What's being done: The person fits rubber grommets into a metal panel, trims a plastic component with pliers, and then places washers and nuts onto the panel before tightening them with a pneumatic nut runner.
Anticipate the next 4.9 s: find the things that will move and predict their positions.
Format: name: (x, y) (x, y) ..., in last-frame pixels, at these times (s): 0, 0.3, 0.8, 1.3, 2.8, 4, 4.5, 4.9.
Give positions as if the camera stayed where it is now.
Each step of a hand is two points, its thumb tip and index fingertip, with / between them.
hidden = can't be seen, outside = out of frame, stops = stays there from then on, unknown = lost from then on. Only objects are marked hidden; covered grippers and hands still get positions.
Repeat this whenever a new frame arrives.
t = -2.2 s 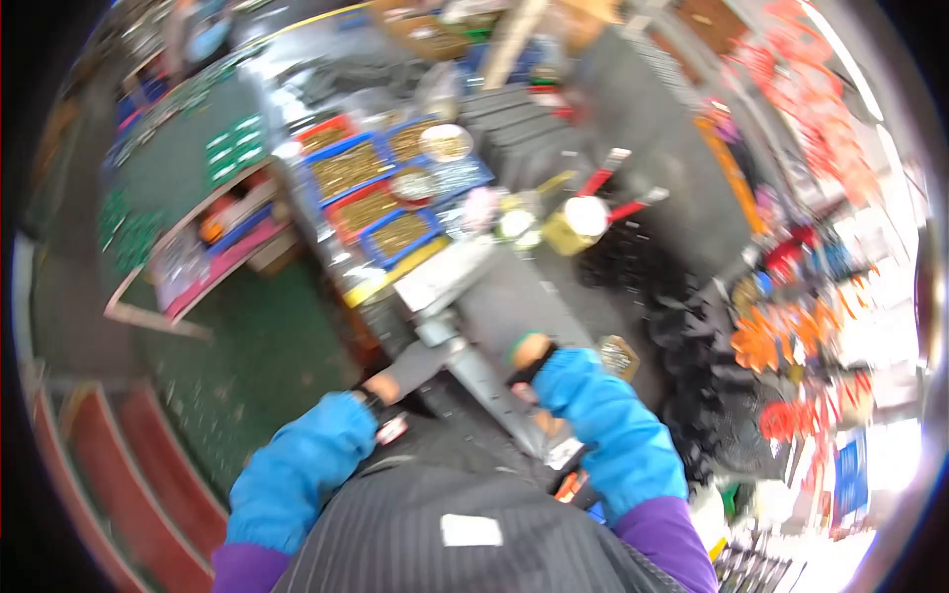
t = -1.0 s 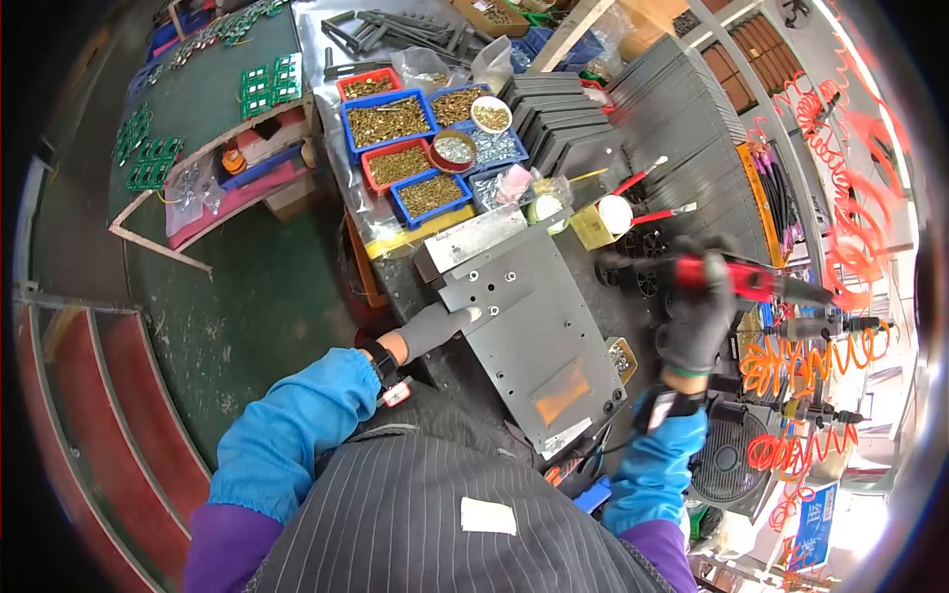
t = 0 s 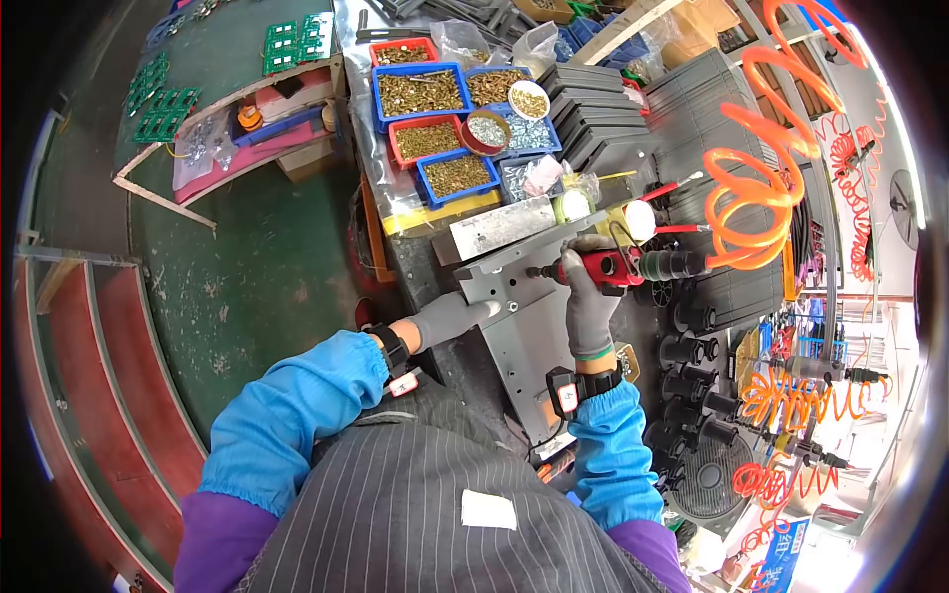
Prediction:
grey metal panel: (540, 326) (537, 328) (539, 335) (526, 340) (524, 338) (519, 339) (539, 331) (539, 330)
red pneumatic nut runner: (611, 267) (609, 268) (604, 322) (587, 325) (580, 277) (583, 274) (838, 317) (813, 314)
right hand: (569, 255)/(580, 243) (570, 256)/(581, 239) (565, 305)/(581, 282) (540, 308)/(550, 295) (527, 262)/(542, 243) (541, 261)/(563, 237) (861, 300)/(852, 303) (833, 305)/(841, 325)

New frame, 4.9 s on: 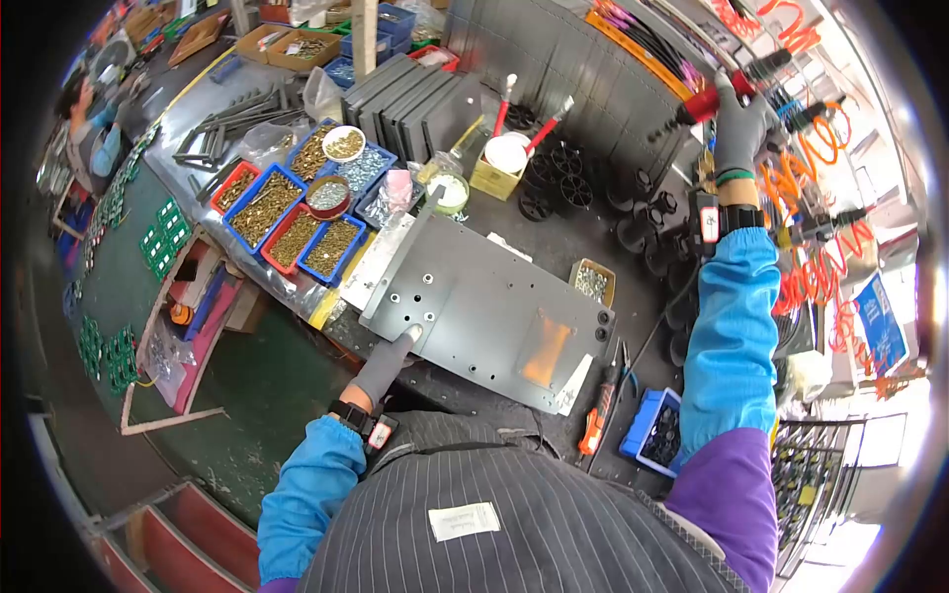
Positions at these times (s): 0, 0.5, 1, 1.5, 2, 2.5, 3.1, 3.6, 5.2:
left hand: (418, 333)/(418, 333) (419, 336)/(429, 336) (415, 337)/(416, 338) (404, 330)/(412, 328) (348, 328)/(360, 332) (307, 222)/(312, 224) (389, 207)/(395, 205) (396, 211)/(399, 209) (488, 289)/(498, 291)
right hand: (717, 76)/(745, 86) (615, 326)/(616, 319) (611, 330)/(610, 324) (610, 331)/(608, 328) (610, 335)/(610, 335) (615, 340)/(614, 333) (632, 354)/(630, 345) (624, 366)/(625, 357) (790, 236)/(797, 233)

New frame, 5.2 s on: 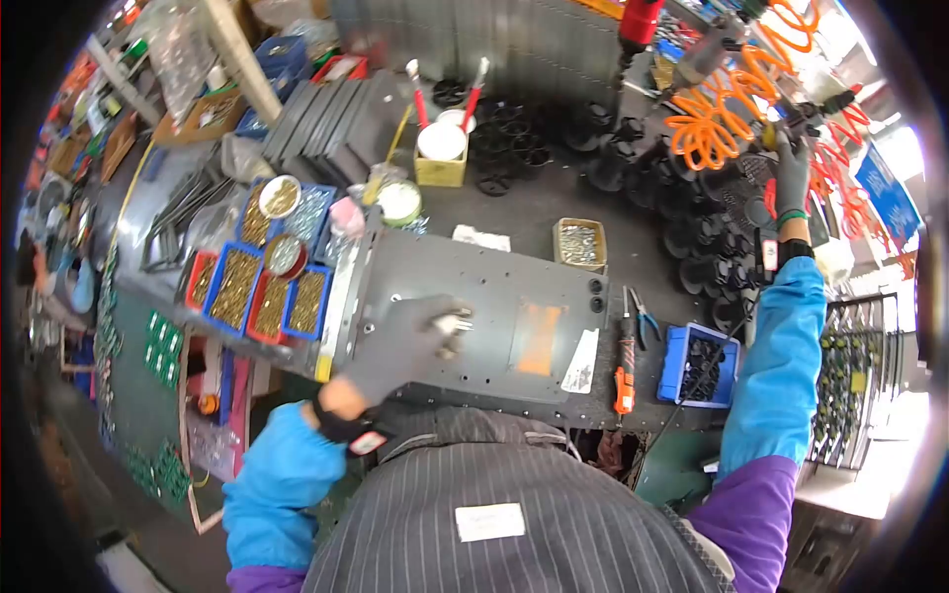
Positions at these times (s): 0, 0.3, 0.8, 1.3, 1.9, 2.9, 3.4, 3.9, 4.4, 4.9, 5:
black and yellow pneumatic screwdriver: (798, 122) (800, 127) (777, 315) (643, 358) (568, 366) (540, 336) (556, 347) (560, 363) (618, 369) (706, 368) (720, 369)
left hand: (450, 318)/(463, 312) (468, 335)/(477, 323) (470, 338)/(483, 332) (494, 355)/(512, 353) (278, 264)/(282, 251) (263, 252)/(274, 251) (261, 251)/(272, 251) (265, 251)/(273, 253) (261, 262)/(268, 253) (254, 353)/(263, 349) (275, 388)/(283, 383)
right hand: (776, 135)/(783, 128) (787, 121)/(795, 123) (801, 308)/(800, 251) (652, 345)/(653, 284) (633, 337)/(641, 266) (613, 325)/(617, 272) (616, 340)/(622, 278) (623, 350)/(629, 299) (629, 358)/(649, 310) (639, 345)/(649, 294) (640, 347)/(648, 296)

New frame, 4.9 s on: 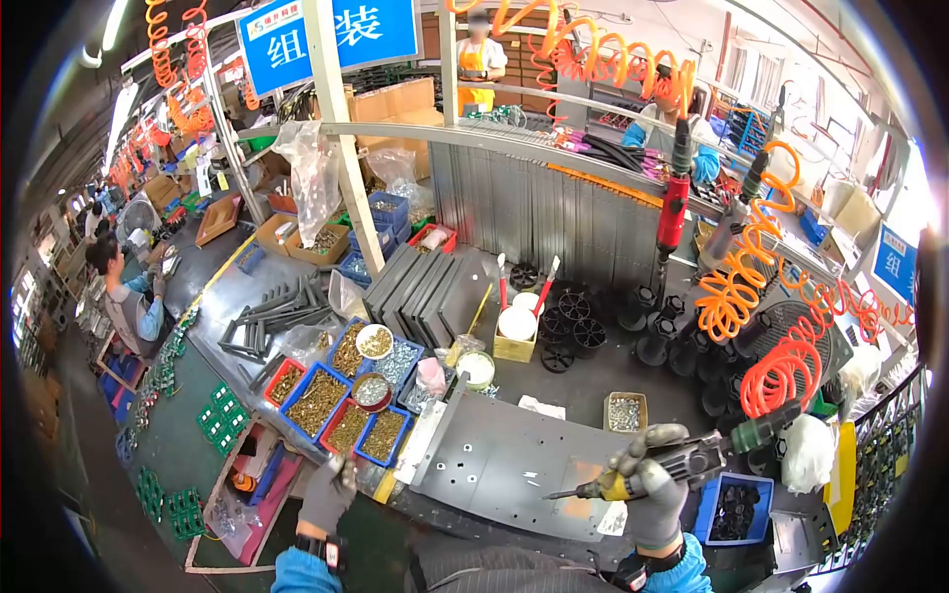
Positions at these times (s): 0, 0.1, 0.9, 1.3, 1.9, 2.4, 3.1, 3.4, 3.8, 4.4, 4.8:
black and yellow pneumatic screwdriver: (670, 467) (675, 468) (671, 478) (673, 485) (648, 495) (603, 499) (531, 494) (520, 500) (510, 508) (582, 463) (660, 466)
left hand: (337, 458)/(347, 457) (348, 489)/(357, 488) (466, 543)/(476, 541) (469, 541)/(478, 538) (478, 535)/(490, 529) (484, 519)/(492, 517) (485, 512)/(493, 515) (486, 511)/(495, 512) (486, 511)/(494, 515) (463, 524)/(481, 526) (534, 486)/(534, 483)
right hand: (644, 469)/(654, 439) (645, 471)/(653, 441) (638, 492)/(644, 458) (648, 495)/(649, 461) (644, 491)/(637, 450) (580, 494)/(590, 467) (500, 499)/(503, 479) (491, 504)/(493, 487) (479, 511)/(479, 496) (544, 461)/(554, 439) (632, 458)/(645, 439)

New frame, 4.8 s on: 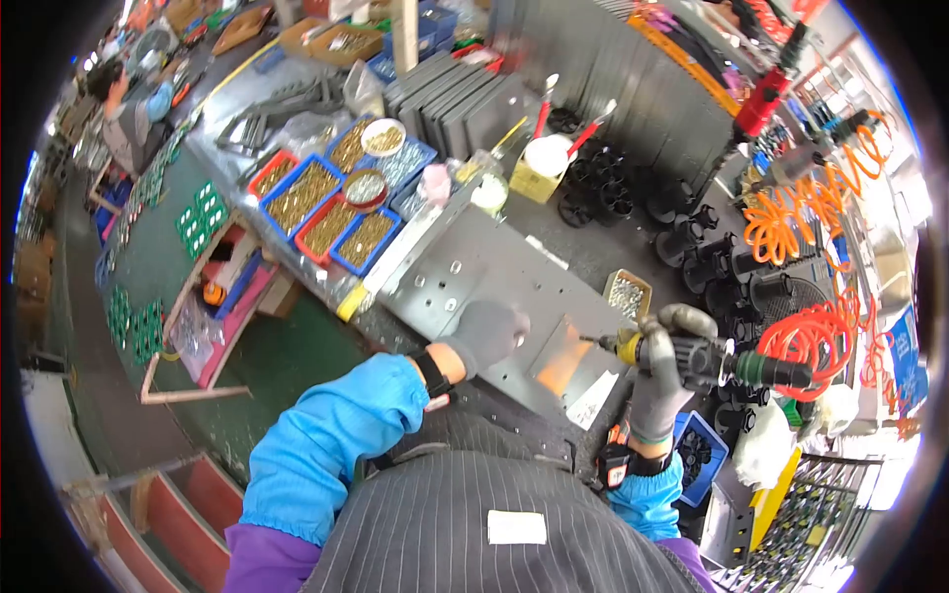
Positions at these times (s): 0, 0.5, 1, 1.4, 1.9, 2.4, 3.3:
black and yellow pneumatic screwdriver: (685, 357) (725, 370) (715, 369) (706, 387) (709, 404) (697, 395) (707, 393)
left hand: (518, 336)/(518, 333) (540, 323)/(543, 327) (548, 314)/(555, 335) (547, 329)/(551, 349) (546, 341)/(551, 359) (531, 348)/(547, 363) (490, 372)/(504, 366)
right hand: (657, 333)/(679, 315) (699, 350)/(723, 335) (687, 354)/(704, 330) (677, 370)/(695, 349) (682, 385)/(700, 364) (670, 377)/(697, 355) (690, 376)/(710, 348)

